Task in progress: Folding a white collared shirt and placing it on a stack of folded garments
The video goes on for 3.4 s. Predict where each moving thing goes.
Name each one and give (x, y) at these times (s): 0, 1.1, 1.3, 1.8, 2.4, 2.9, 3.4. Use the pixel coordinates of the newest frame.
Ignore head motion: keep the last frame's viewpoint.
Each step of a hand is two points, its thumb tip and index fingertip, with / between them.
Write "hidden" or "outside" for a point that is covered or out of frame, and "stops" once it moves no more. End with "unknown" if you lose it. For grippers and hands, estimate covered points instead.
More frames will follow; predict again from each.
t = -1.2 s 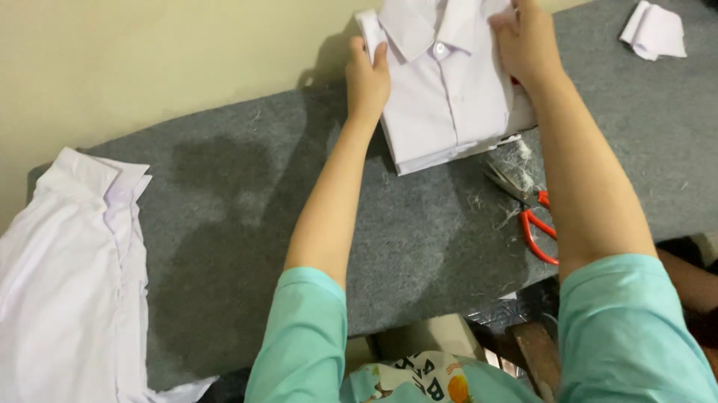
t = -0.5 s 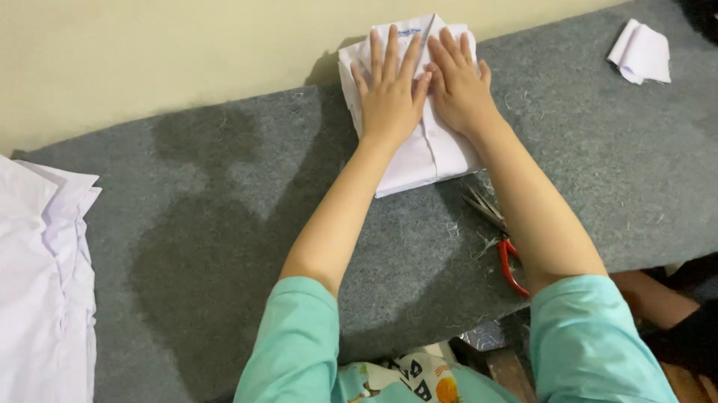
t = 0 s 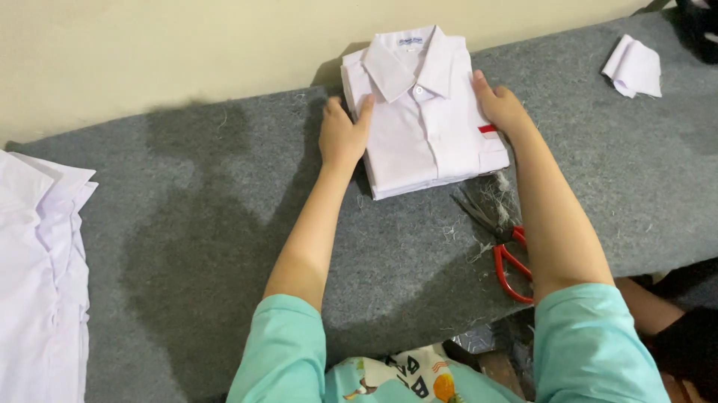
folded white collared shirt: (426, 110) (456, 102) (459, 110) (453, 105) (451, 109) (454, 114) (457, 112)
stack of folded white shirts: (424, 123) (449, 120) stops
left hand: (372, 96)/(342, 99) (461, 60)/(457, 35) (469, 68)/(473, 49) (478, 126)/(482, 92) (500, 208)/(501, 157) (502, 220)/(501, 163) (446, 182)/(447, 147)
right hand: (475, 71)/(484, 94) (468, 87)/(488, 57) (448, 124)/(470, 87) (488, 137)/(499, 108) (446, 63)/(455, 31) (415, 73)/(424, 48) (474, 127)/(487, 100)

